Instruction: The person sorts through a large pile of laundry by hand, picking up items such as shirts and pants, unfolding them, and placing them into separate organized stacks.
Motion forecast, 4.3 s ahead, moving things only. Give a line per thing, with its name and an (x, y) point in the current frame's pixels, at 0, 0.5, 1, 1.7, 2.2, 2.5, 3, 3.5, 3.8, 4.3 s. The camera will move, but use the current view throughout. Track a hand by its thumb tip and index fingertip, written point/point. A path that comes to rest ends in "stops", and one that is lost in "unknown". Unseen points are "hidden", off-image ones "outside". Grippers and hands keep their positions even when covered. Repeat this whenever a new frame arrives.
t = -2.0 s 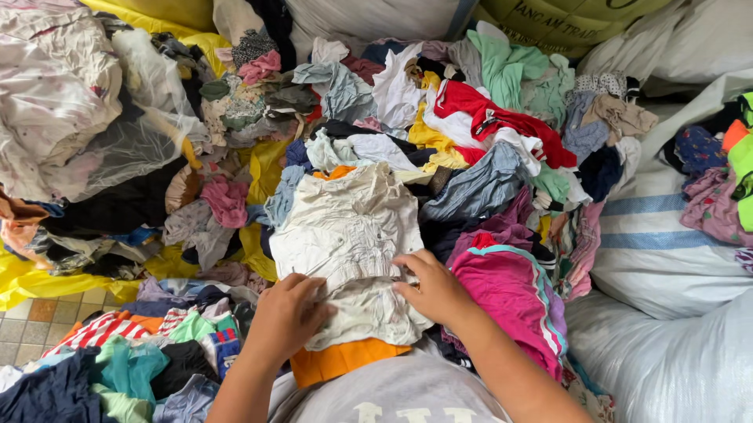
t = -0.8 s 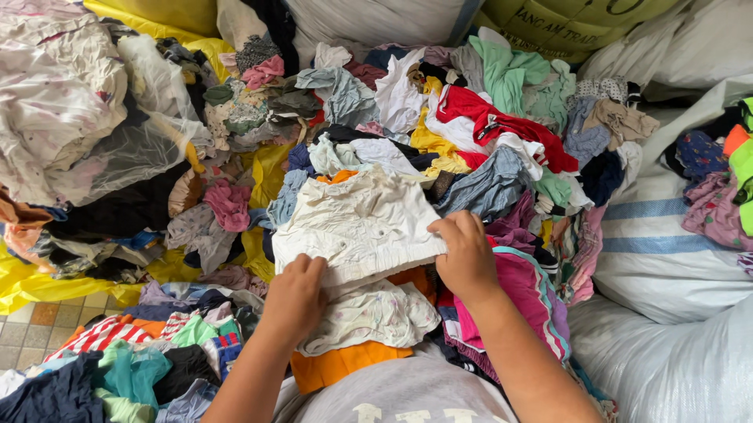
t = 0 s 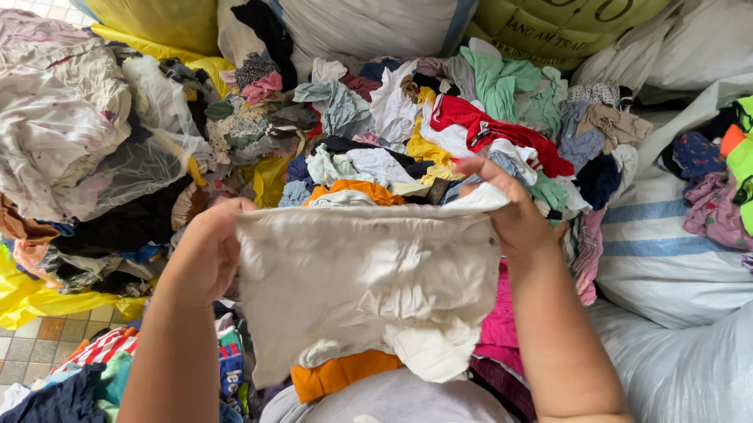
white shorts: (367, 282) (359, 294) (362, 290) (360, 304) (356, 308) (363, 288) (364, 195) (358, 260) (360, 262) (353, 255)
left hand: (241, 226)/(267, 223) (290, 279)/(287, 283) (270, 316)/(265, 306) (321, 271)/(323, 255) (308, 283)/(301, 273) (272, 251)/(267, 245) (270, 283)/(292, 287) (396, 298)/(379, 252) (387, 308)/(369, 258) (288, 323)/(294, 312)
right hand: (478, 205)/(453, 177) (421, 281)/(419, 259) (455, 260)/(456, 249) (410, 271)/(411, 258) (410, 293)/(427, 283) (441, 244)/(464, 240) (482, 260)/(472, 266) (410, 214)/(410, 222) (428, 190)/(431, 180) (436, 295)/(424, 286)

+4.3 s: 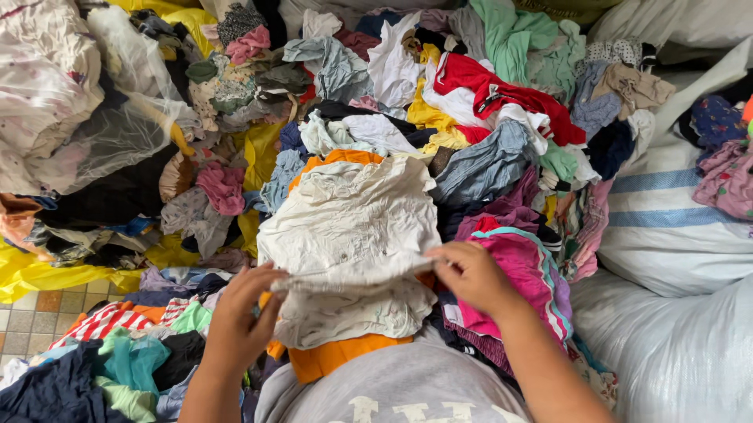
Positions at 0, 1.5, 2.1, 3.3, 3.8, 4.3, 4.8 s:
white shorts: (351, 229) (367, 241) (374, 246) (617, 382) (586, 417) hidden hidden
red Adidas T-shirt: (500, 96) (500, 96) (500, 96) (500, 96) (500, 96) (500, 96) (462, 119)
left hand: (284, 301)/(290, 290) (276, 254)/(265, 224) (279, 297)/(267, 238) (511, 352)/(537, 320) (468, 329)/(491, 304) (379, 279)/(365, 232) (405, 252)/(373, 183)
right hand: (437, 270)/(424, 261) (464, 212)/(458, 205) (483, 236)/(476, 211) outside/(660, 410) (524, 375)/(529, 373) (508, 167)/(506, 158) (410, 170)/(406, 177)

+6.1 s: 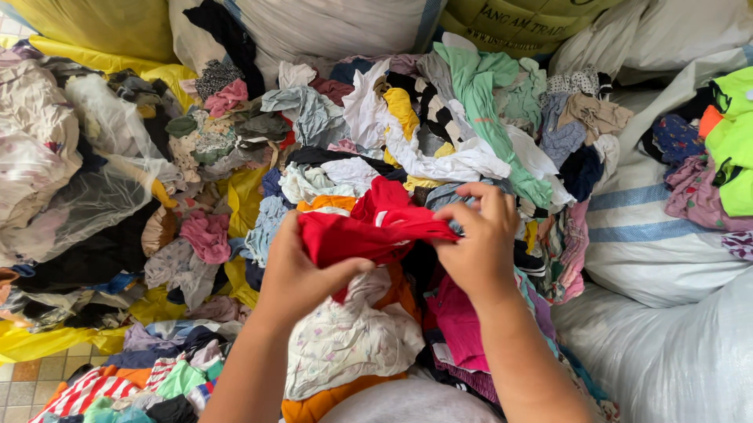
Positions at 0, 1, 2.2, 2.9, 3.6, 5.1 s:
red Adidas T-shirt: (371, 229) (342, 273) (263, 327) (274, 271) outside hidden
orange garment: (335, 397) (335, 397) outside (301, 339) outside hidden
left hand: (375, 275)/(324, 244) (244, 398)/(270, 377) (212, 410)/(247, 397) (206, 334)/(198, 319) outside (381, 330)/(359, 281)
right hand: (433, 231)/(443, 230) (459, 344)/(430, 334) (330, 285)/(311, 310) (309, 264)/(313, 252) outside (492, 149)/(508, 137)

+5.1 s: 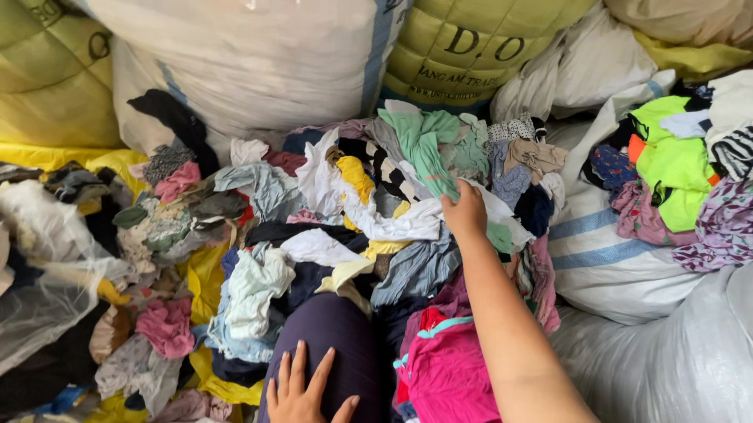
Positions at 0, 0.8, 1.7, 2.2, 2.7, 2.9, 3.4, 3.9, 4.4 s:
mint green T-shirt: (429, 147) (357, 368) (349, 336) (364, 346) (357, 369) (365, 366) (386, 393) (344, 318) (361, 338)
left hand: (362, 405)/(332, 356) (353, 324)/(362, 308) outside (307, 412)/(313, 403) (282, 348)/(269, 378) (259, 362)/(258, 371) (293, 392)/(284, 387) outside/(75, 382) outside
right hand: (445, 200)/(458, 186) (379, 408)/(369, 408) (523, 325)/(520, 307) (483, 345)/(478, 335) (382, 273)/(379, 263) (459, 236)/(459, 230) (542, 345)/(517, 326) (589, 274)/(587, 265) (486, 337)/(495, 354)

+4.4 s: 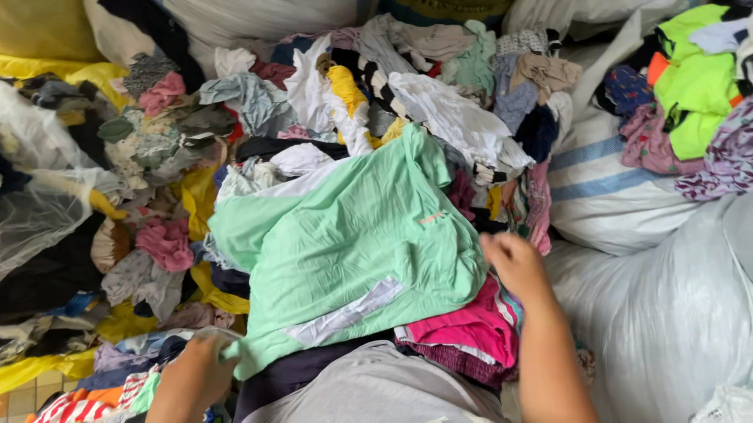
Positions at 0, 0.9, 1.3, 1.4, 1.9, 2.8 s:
mint green T-shirt: (353, 247) (335, 251) (302, 278) (303, 278) (292, 280) (296, 282)
left hand: (242, 359)/(234, 361) (348, 313)/(361, 259) (280, 281)/(291, 279) (279, 277)/(292, 281) (296, 265)/(303, 271) (300, 269)/(309, 275)
right hand: (479, 252)/(487, 268) (382, 255)/(363, 236) (364, 230)/(358, 234) (370, 228)/(366, 237) (342, 284)/(335, 275) (341, 297)/(339, 293)

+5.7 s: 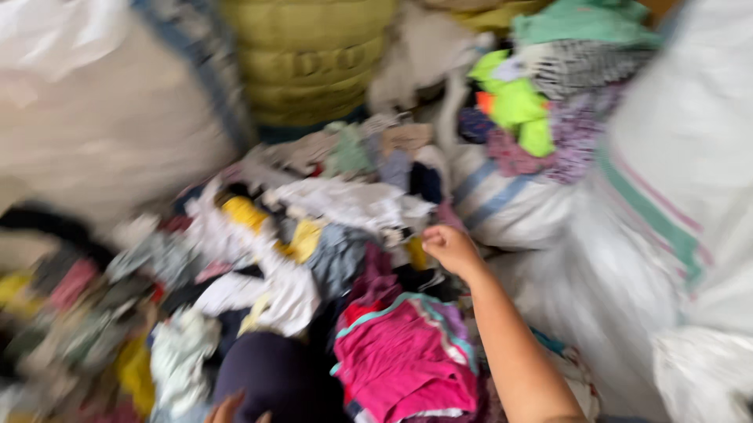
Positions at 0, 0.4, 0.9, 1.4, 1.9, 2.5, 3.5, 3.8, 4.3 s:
white T-shirt with cartoon print: (214, 229) (214, 229) (214, 229) (219, 234) (247, 289) (282, 379) (249, 390) outside outside
small yellow garment: (244, 213) (244, 213) (249, 231) hidden hidden (219, 273) stops
left hand: (271, 412)/(243, 394) (306, 413)/(258, 392) (308, 409)/(262, 398) (305, 409)/(260, 395) (300, 409)/(255, 370) outside/(208, 392) outside outside outside
right hand: (424, 251)/(424, 240) (287, 279)/(281, 271) (262, 246)/(257, 231) (226, 274)/(247, 253) (305, 263)/(313, 270) (342, 277)/(330, 276) (317, 361)/(314, 358) (372, 415)/(367, 377) (303, 329)/(309, 317)

